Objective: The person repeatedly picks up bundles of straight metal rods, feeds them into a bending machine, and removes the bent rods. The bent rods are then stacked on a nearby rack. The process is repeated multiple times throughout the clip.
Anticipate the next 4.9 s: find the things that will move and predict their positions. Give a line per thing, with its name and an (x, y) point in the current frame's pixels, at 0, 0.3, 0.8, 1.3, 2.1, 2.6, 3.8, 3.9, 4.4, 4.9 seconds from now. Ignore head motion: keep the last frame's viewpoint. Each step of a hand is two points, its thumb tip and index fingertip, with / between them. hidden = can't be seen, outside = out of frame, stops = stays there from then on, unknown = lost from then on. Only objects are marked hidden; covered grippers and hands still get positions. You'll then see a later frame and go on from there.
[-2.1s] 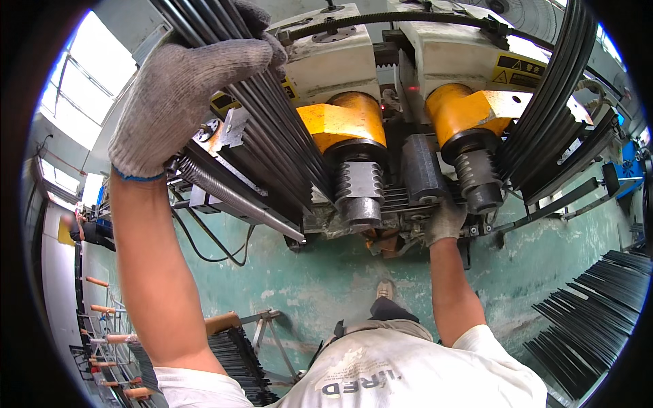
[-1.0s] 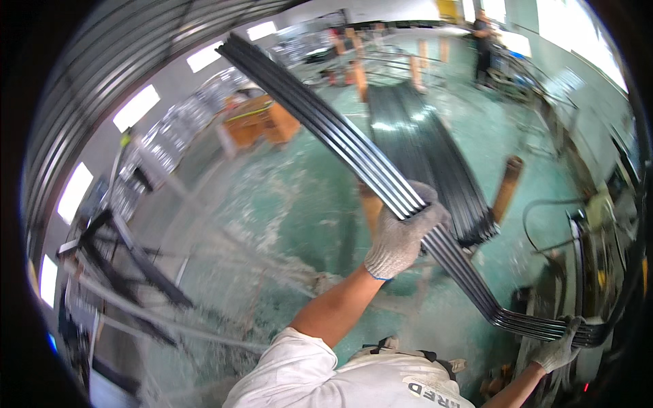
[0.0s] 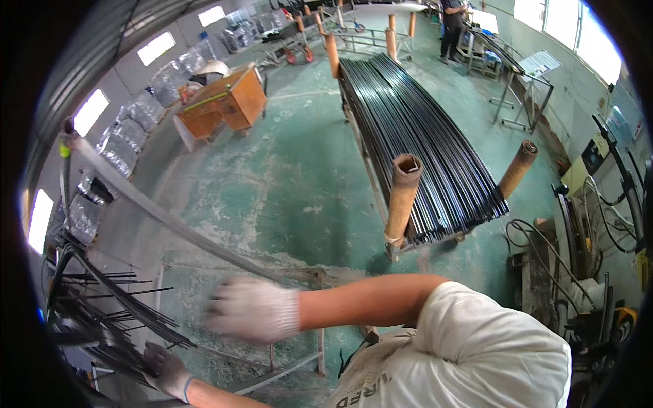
bundle of dark metal rods: (97, 345) (104, 310) hidden hidden hidden hidden hidden hidden hidden hidden
bundle of dark metal rods: hidden hidden (409, 133) (413, 135) (422, 130) (434, 216) (581, 323) (583, 326) (578, 342) (584, 354)
left hand: (141, 366)/(137, 356) (198, 334)/(201, 328) (348, 231)/(351, 233) (385, 221)/(386, 223) (426, 213)/(425, 215) (449, 193)/(454, 203) (596, 190)/(597, 197) (595, 199)/(595, 207) (600, 243)/(600, 248) (602, 232)/(603, 239)
right hand: (232, 332)/(212, 318) (428, 223)/(437, 214) (427, 209)/(430, 210) (434, 209)/(437, 207) (447, 206)/(455, 215) (478, 357)/(484, 365) (580, 387)/(578, 387) (587, 388)/(582, 387) (585, 381)/(587, 377) (588, 381)/(587, 378)

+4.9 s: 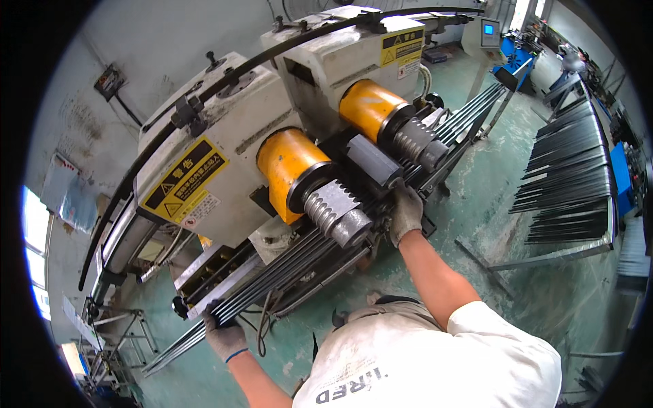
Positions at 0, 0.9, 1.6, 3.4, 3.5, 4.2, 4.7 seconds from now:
bundle of dark metal rods: (357, 216) (338, 227) (279, 276) (344, 229) (344, 229) (354, 198) (355, 198)
left hand: (203, 315)/(207, 304) (230, 303)/(235, 292) (159, 366)/(158, 358) (286, 331)/(284, 325) (280, 333)/(280, 327) (177, 338)/(183, 315) (95, 269)/(104, 251)
right hand: (398, 180)/(389, 182) (400, 229)/(402, 223) (406, 278)/(406, 278) (409, 265)/(411, 269) (409, 257)/(410, 257) (400, 162)/(388, 164) (386, 156)/(381, 153)

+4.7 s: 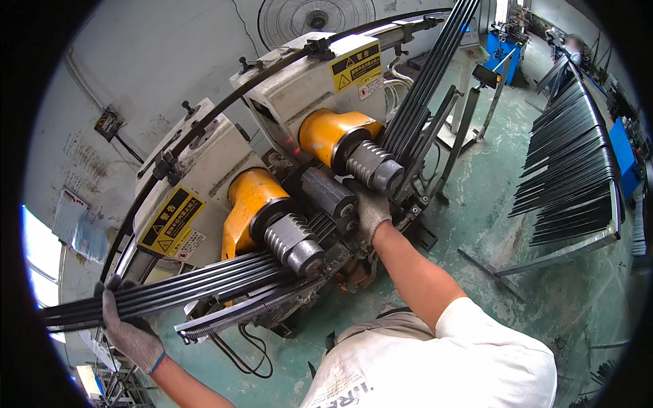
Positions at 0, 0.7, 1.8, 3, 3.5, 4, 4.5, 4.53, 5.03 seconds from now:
bundle of dark metal rods: (324, 224) (323, 220) (323, 223) (325, 231) (328, 233) (341, 221) (347, 364) (347, 387) hidden
left hand: (103, 292)/(110, 279) (174, 142)/(171, 135) (152, 133)/(153, 112) (155, 198)/(165, 175) (161, 219)/(169, 180) (161, 193)/(171, 180) unknown
right hand: (350, 181)/(349, 177) (351, 182)/(352, 177) (349, 183)/(350, 176) (352, 194)/(351, 187) (352, 197)/(354, 189) (360, 194)/(355, 192) (325, 308)/(316, 303) (313, 333)/(305, 327) unknown

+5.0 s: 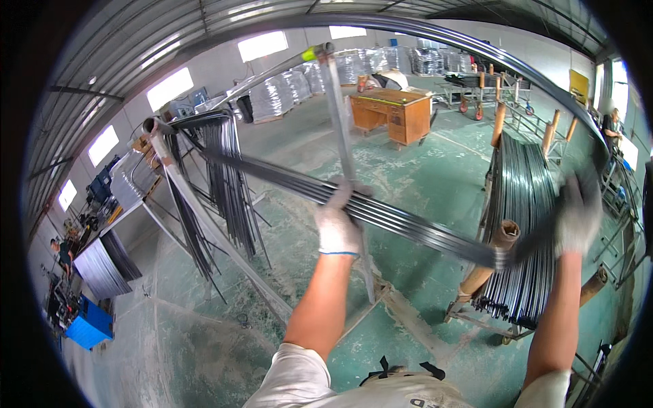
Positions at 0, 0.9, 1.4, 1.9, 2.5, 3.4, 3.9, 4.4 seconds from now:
bundle of dark metal rods: hidden hidden (523, 237) (524, 235) (486, 311) outside hidden hidden
left hand: (348, 185)/(346, 182) (397, 240)/(401, 242) (531, 234)/(529, 229) (533, 266)/(532, 263) (527, 280)/(526, 290) unknown
right hand: (572, 178)/(580, 168) (512, 298)/(531, 300) (511, 298)/(517, 305) (518, 298)/(519, 305) (479, 400)/outside unknown

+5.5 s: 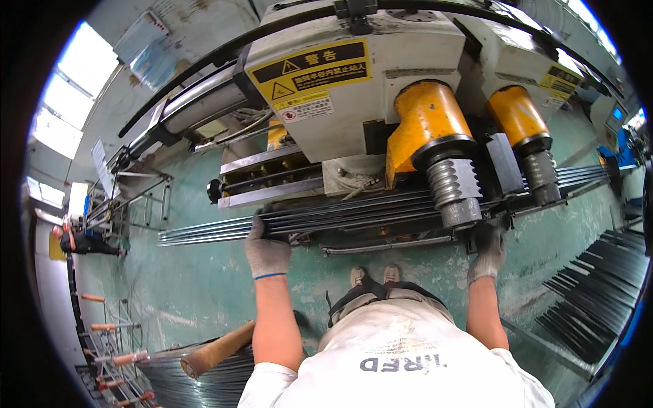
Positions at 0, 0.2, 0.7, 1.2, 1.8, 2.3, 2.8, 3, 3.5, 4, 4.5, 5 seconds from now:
bundle of dark metal rods: (418, 204) (418, 205) (401, 198) (383, 204) (409, 212) (433, 200) (444, 192) (445, 183) (442, 180) (451, 167) (445, 159) (445, 162)
left hand: (258, 216)/(269, 206) (260, 220)/(269, 211) (222, 227)/(233, 217) (158, 237)/(164, 226) (155, 253)/(167, 240) (242, 242)/(263, 236) (233, 239)/(250, 226) (224, 240)/(242, 218) (210, 212)/(223, 198) (193, 108)/(177, 96) (507, 10)/outside (517, 20)/outside
right hand: (495, 227)/(489, 221) (485, 236)/(481, 232) (453, 249)/(453, 248) (445, 281)/(445, 282) (431, 269)/(427, 277) (448, 269)/(443, 275) (505, 203)/(498, 195) (507, 190)/(492, 182) (510, 177)/(497, 170) (500, 166)/(501, 159) (497, 158)/(498, 150) (498, 157)/(498, 148)

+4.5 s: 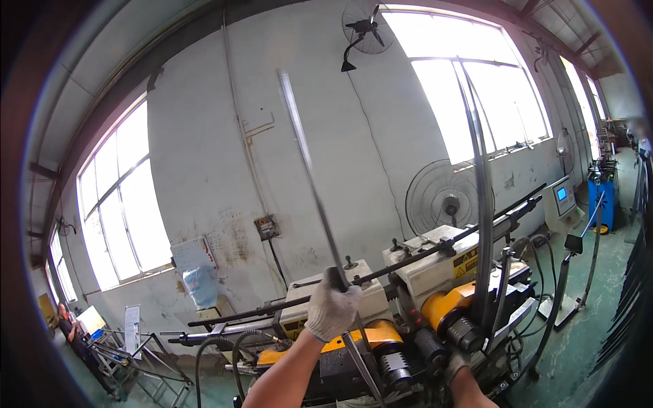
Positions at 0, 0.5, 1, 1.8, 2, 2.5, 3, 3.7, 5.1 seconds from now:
bundle of dark metal rods: (418, 362) (419, 364) (418, 365) (414, 365) (412, 366) (412, 373) (415, 383) (438, 405) hidden
left hand: (355, 287)/(345, 280) (361, 288)/(353, 283) (361, 276)/(347, 273) (344, 263)/(334, 259) (345, 276)/(337, 270) (344, 281)/(337, 276) (336, 287)/(338, 282) (291, 400)/(284, 390) unknown
right hand: (446, 342)/(449, 337) (446, 341)/(449, 336) (446, 340)/(449, 335) (444, 342)/(447, 336) (441, 356)/(443, 352) (442, 353)/(441, 353) (447, 352)/(450, 350) (470, 378)/(473, 375) unknown

